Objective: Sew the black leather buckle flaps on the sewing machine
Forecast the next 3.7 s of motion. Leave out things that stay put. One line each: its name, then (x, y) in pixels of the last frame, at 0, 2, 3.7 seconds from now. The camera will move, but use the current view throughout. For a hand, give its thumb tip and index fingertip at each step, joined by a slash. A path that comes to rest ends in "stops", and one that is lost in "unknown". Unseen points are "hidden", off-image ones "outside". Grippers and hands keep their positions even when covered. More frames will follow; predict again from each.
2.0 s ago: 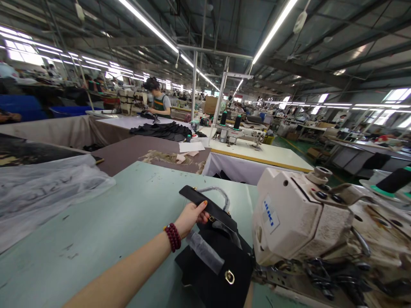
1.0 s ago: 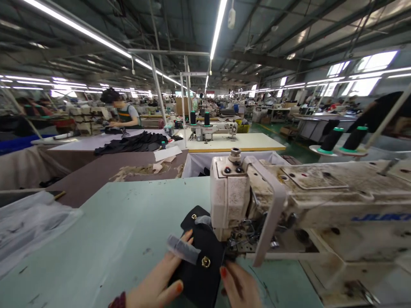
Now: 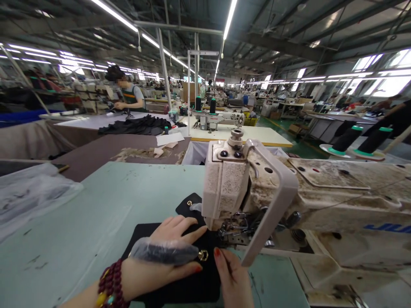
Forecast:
black leather buckle flap with wrapped handle: (177, 261) (175, 249) (193, 233)
left hand: (202, 267)/(209, 231) (204, 248)/(205, 229) unknown
right hand: (216, 247)/(210, 265) (215, 262)/(208, 284) (215, 238)/(211, 263)

